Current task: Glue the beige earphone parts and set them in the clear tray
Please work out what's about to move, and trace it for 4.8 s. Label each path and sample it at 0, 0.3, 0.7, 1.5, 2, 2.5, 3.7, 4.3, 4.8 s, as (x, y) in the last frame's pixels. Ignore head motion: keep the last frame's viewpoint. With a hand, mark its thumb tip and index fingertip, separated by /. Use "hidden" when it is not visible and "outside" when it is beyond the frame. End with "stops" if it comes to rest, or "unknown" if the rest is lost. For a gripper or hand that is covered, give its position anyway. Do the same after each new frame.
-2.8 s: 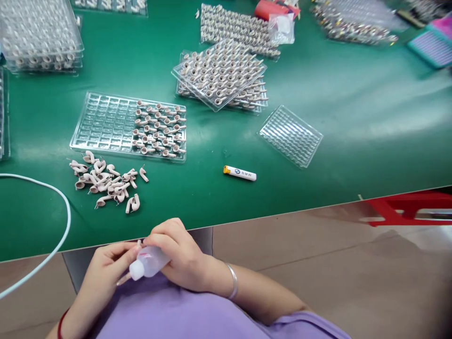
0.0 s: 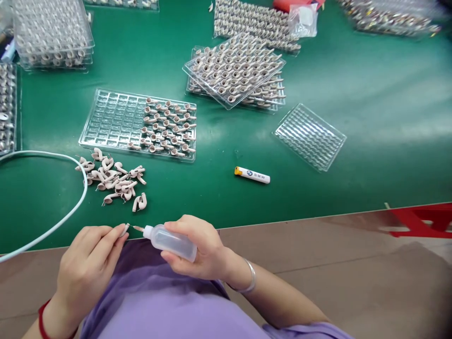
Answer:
translucent glue bottle: (170, 241) (171, 241) (178, 233) (152, 265) (151, 266) (175, 272) (186, 309) (187, 321) (196, 270)
beige earphone part: (125, 229) (126, 229) (125, 234) (141, 244) (141, 244) (147, 260) (156, 283) (158, 286) (161, 288)
left hand: (120, 238)/(128, 227) (121, 238)/(128, 227) (120, 245)/(126, 233) (144, 247)/(148, 248) (143, 247)/(147, 247) (148, 267)/(157, 262) (156, 284)/(171, 286) (160, 286)/(168, 301) (160, 291)/(163, 313)
right hand: (166, 255)/(163, 230) (164, 254)/(162, 229) (170, 250)/(172, 218) (161, 247)/(153, 248) (159, 249)/(152, 248) (157, 270)/(161, 259) (166, 295)/(169, 290) (171, 301)/(170, 302) (171, 296)/(180, 264)

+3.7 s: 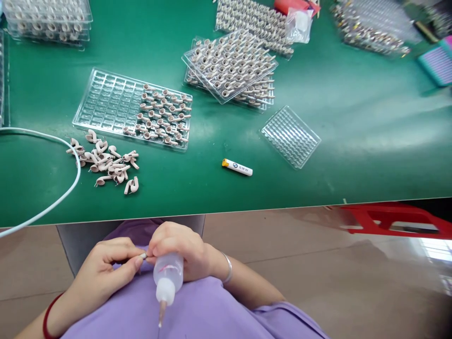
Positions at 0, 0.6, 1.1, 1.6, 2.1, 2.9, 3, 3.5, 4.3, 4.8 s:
translucent glue bottle: (168, 276) (168, 284) (179, 243) (175, 237) (166, 233) (175, 237) (178, 230) (184, 158) (219, 167) (196, 186)
clear tray partly filled with earphone parts: (134, 108) (134, 108) (134, 108) (134, 108) (134, 108) (134, 108) (134, 108) (136, 101) (145, 114) (146, 113)
beige earphone part: (143, 256) (144, 259) (147, 260) (147, 257) (147, 262) (148, 261) (148, 250) (115, 97) (142, 124) (142, 124)
left hand: (143, 257)/(156, 260) (146, 258)/(152, 272) (146, 262)/(147, 281) (142, 263)/(158, 269) (141, 265)/(161, 270) (128, 259)/(155, 252) (132, 244)/(152, 238) (114, 102)/(118, 106) (82, 115)/(86, 118) (111, 154)/(114, 149)
right hand: (151, 266)/(154, 260) (155, 270)/(154, 270) (155, 265)/(165, 239) (151, 265)/(159, 236) (151, 272)/(152, 240) (152, 269)/(160, 235) (156, 250)/(165, 222) (180, 163)/(177, 149) (199, 168)/(204, 156) (179, 187)/(184, 179)

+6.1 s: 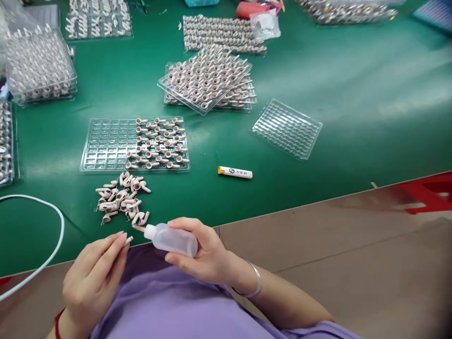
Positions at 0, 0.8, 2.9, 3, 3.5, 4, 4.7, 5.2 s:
translucent glue bottle: (172, 239) (169, 251) (149, 280) (146, 277) (150, 274) (150, 274) (207, 193) (224, 163)
beige earphone part: (129, 240) (127, 239) (132, 265) (130, 260) (136, 253) (137, 253) (132, 265) (111, 172)
left hand: (121, 248)/(127, 239) (120, 252)/(126, 241) (133, 267)/(141, 259) (134, 267)/(142, 259) (140, 259)/(145, 255) (141, 256)/(145, 251) (136, 271)/(137, 264) (110, 174)/(114, 171)
right hand: (168, 258)/(170, 228) (164, 264)/(159, 237) (152, 264)/(138, 259) (152, 263)/(140, 263) (151, 261)/(144, 260) (153, 259)/(145, 260) (191, 207)/(199, 190) (207, 171)/(223, 151)

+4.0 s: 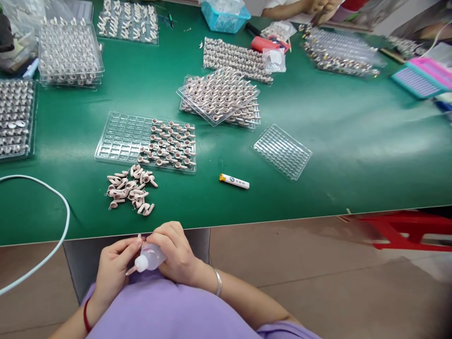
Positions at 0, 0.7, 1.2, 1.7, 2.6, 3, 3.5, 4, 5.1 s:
translucent glue bottle: (150, 257) (212, 191) (229, 168) stops
beige earphone part: (139, 237) (138, 243) (131, 157) (140, 131) (142, 133) stops
beige earphone part: hidden hidden hidden (142, 74) (138, 71) (163, 86) (127, 140) (133, 141) (135, 144)
left hand: (143, 240)/(144, 239) (140, 250)/(142, 244) (128, 159)/(130, 158) (140, 132)/(139, 125) (143, 70)/(138, 68) (156, 95)/(152, 95) (128, 153)/(128, 149) (134, 156)/(137, 157) (134, 159)/(137, 158)
right hand: (153, 245)/(147, 244) (196, 201)/(205, 187) (213, 173)/(229, 157) (218, 171)/(235, 155) (271, 189)/(285, 180) (171, 127)/(178, 106) (128, 163)/(130, 157) (136, 166)/(134, 163) (135, 166)/(134, 164)

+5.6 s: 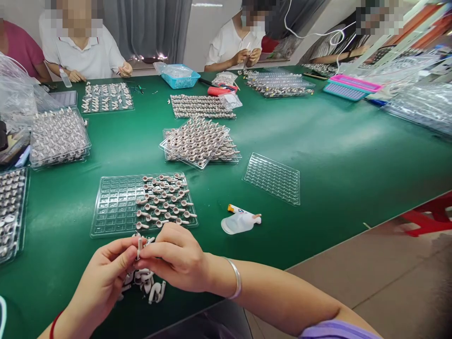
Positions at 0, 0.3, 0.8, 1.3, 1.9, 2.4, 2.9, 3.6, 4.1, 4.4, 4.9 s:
left hand: (140, 250)/(141, 238) (139, 247)/(141, 236) (140, 250)/(142, 239) (136, 247)/(137, 239) (138, 252)/(136, 240) (144, 257)/(143, 244) (137, 252)/(143, 248) (141, 249)/(142, 238) (136, 244)/(143, 231) (138, 244)/(142, 234) (142, 246)/(148, 246)
right hand: (141, 265)/(141, 256) (142, 262)/(142, 253) (142, 262)/(142, 253) (148, 258)/(150, 260) (149, 257)/(149, 260) (147, 253)/(148, 253) (146, 255)/(150, 255) (147, 258)/(152, 258) (147, 253)/(149, 255) (144, 254)/(146, 242) (141, 259)/(140, 240)

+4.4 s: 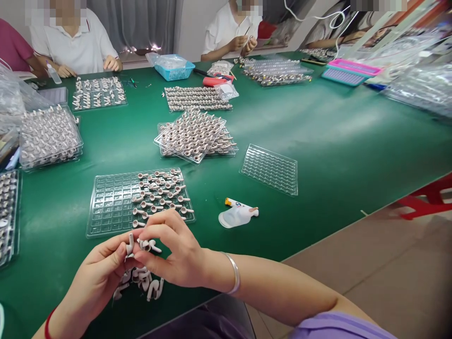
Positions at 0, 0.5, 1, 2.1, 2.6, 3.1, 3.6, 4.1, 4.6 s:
beige earphone part: (130, 245) (135, 248) (136, 246) (111, 204) (111, 153) (110, 123) stops
left hand: (132, 245)/(137, 234) (137, 247)/(143, 245) (136, 245)/(144, 235) (113, 209)/(112, 202) unknown
right hand: (138, 255)/(140, 243) (136, 260)/(134, 241) (136, 256)/(139, 241) (135, 246)/(135, 213) (138, 258)/(135, 255) (138, 265)/(138, 263) (204, 272)/(209, 283) (239, 238)/(263, 207) (230, 222)/(231, 207)

